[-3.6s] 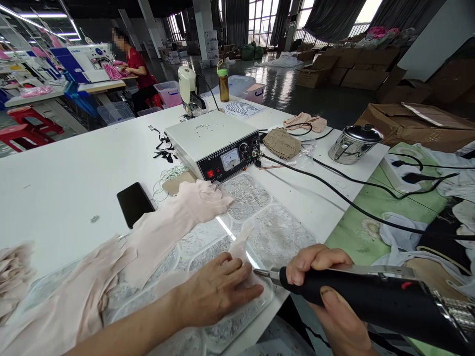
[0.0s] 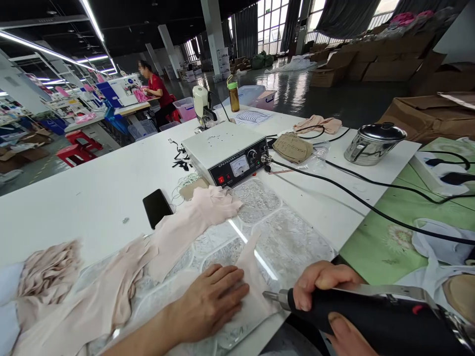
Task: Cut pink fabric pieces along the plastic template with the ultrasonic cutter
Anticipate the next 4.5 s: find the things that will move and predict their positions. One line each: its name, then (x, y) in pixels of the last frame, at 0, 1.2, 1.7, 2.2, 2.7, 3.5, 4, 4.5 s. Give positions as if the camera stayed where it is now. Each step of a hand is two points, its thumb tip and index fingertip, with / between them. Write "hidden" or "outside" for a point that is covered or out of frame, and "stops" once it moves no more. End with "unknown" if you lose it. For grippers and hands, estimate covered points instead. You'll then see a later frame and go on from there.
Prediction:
black handheld ultrasonic cutter: (375, 316) hidden (351, 306) (358, 312) (344, 282) (326, 245) (326, 243) (326, 241)
pink fabric piece: (219, 326) (219, 320) (220, 318) (218, 314) (218, 313) (222, 308) stops
left hand: (240, 305)/(250, 290) (244, 299)/(252, 283) (243, 297)/(252, 282) (243, 282)/(252, 276) (245, 282)/(250, 274) (246, 275)/(250, 274) stops

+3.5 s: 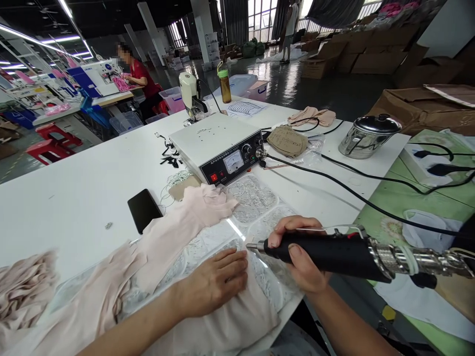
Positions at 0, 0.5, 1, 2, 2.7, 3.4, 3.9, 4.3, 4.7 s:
black handheld ultrasonic cutter: (334, 253) (334, 251) (333, 249) (361, 264) (358, 285) (355, 283) (358, 278) (348, 275) (348, 274)
left hand: (244, 282)/(248, 280) (242, 283)/(248, 281) (245, 283)/(247, 282) (253, 294)/(247, 286) (253, 295)/(243, 286) stops
right hand: (291, 243)/(291, 230) (292, 242)/(290, 229) (290, 241)/(289, 227) (319, 261)/(310, 244) (320, 278)/(307, 261) (313, 277)/(305, 267) (320, 267)/(312, 256) (308, 263)/(303, 254) (304, 262)/(300, 253)

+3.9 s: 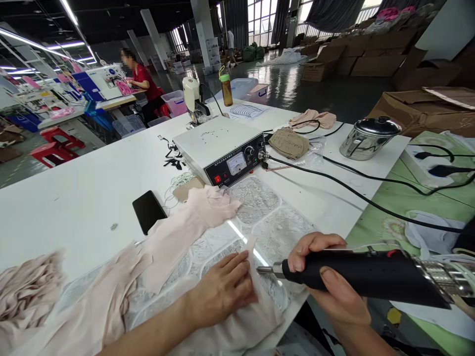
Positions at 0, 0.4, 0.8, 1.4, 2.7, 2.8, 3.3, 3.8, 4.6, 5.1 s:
black handheld ultrasonic cutter: (364, 274) (354, 271) (353, 271) (353, 270) (341, 275) (342, 276) (335, 268) (333, 255) (331, 253) (330, 247)
left hand: (260, 297)/(249, 287) (260, 296)/(255, 277) (260, 297)/(255, 276) (258, 298)/(255, 280) (259, 296)/(252, 282) stops
right hand: (326, 264)/(317, 253) (314, 261)/(309, 252) (310, 260)/(306, 251) (311, 260)/(307, 251) (310, 268)/(304, 260) (306, 269)/(302, 262) (300, 260)/(297, 254) (300, 249)/(297, 240) (297, 246)/(295, 238) (296, 241)/(296, 231)

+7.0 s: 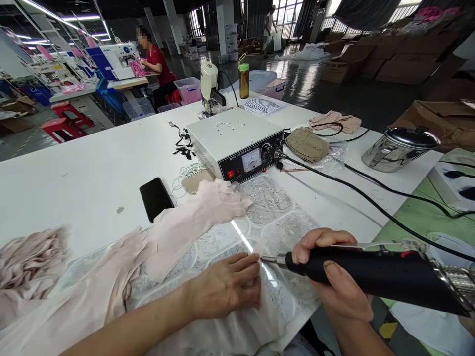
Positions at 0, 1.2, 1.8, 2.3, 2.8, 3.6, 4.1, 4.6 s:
black handheld ultrasonic cutter: (371, 270) (377, 277) (416, 304) (425, 305) (419, 310) stops
pink fabric piece: (221, 325) (221, 323) (218, 332) (215, 337) (208, 332) outside outside outside
left hand: (265, 303)/(257, 288) (266, 303)/(260, 285) (252, 305)/(256, 284) (234, 293)/(232, 295) (229, 291)/(229, 297) (116, 317)/(124, 323) outside outside
right hand: (328, 258)/(323, 246) (335, 265)/(329, 253) (378, 281)/(373, 265) (399, 284)/(394, 261) (287, 309)/(270, 281) (187, 299)/(184, 298) outside outside

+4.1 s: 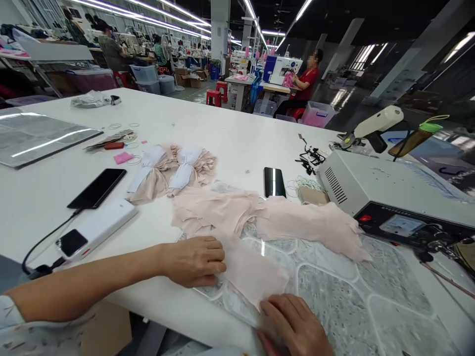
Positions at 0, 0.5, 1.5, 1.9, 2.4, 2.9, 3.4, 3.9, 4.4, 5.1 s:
pink fabric piece: (236, 265) (235, 256) (207, 198) hidden hidden hidden hidden hidden hidden hidden
pink fabric piece: (312, 222) (312, 222) (302, 217) (289, 253) (321, 295) (323, 292) (314, 292) (314, 293) (314, 292) (329, 293)
left hand: (219, 278)/(219, 274) (212, 239)/(213, 246) (284, 226)/(280, 228) (274, 259)/(270, 263) (309, 305)/(302, 314) (351, 331)/(360, 334) (352, 328)/(357, 331) (371, 342)/(371, 346) (362, 339)/(375, 348) (366, 334)/(370, 339)
right hand: (267, 317)/(260, 308) (268, 264)/(264, 273) (315, 245)/(319, 236) (323, 266)/(321, 253) (416, 338)/(403, 300) outside outside/(402, 351) (400, 355)/(390, 348) outside/(404, 349) outside/(391, 336)

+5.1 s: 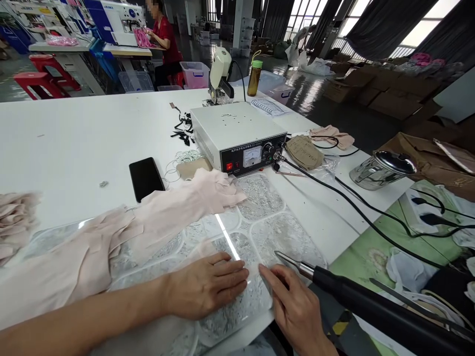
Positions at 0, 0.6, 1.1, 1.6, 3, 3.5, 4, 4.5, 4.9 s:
left hand: (237, 295)/(248, 287) (237, 299)/(249, 285) (237, 300)/(244, 281) (231, 300)/(239, 284) (236, 310)/(246, 280) (238, 305)/(246, 280) (237, 303)/(246, 280) stops
right hand: (278, 282)/(260, 267) (279, 279)/(261, 258) (277, 279)/(261, 263) (263, 266)/(262, 271) (266, 276)/(253, 261) (269, 278)/(255, 263) (273, 284)/(260, 269) (273, 285)/(257, 268) (316, 301)/(312, 291)

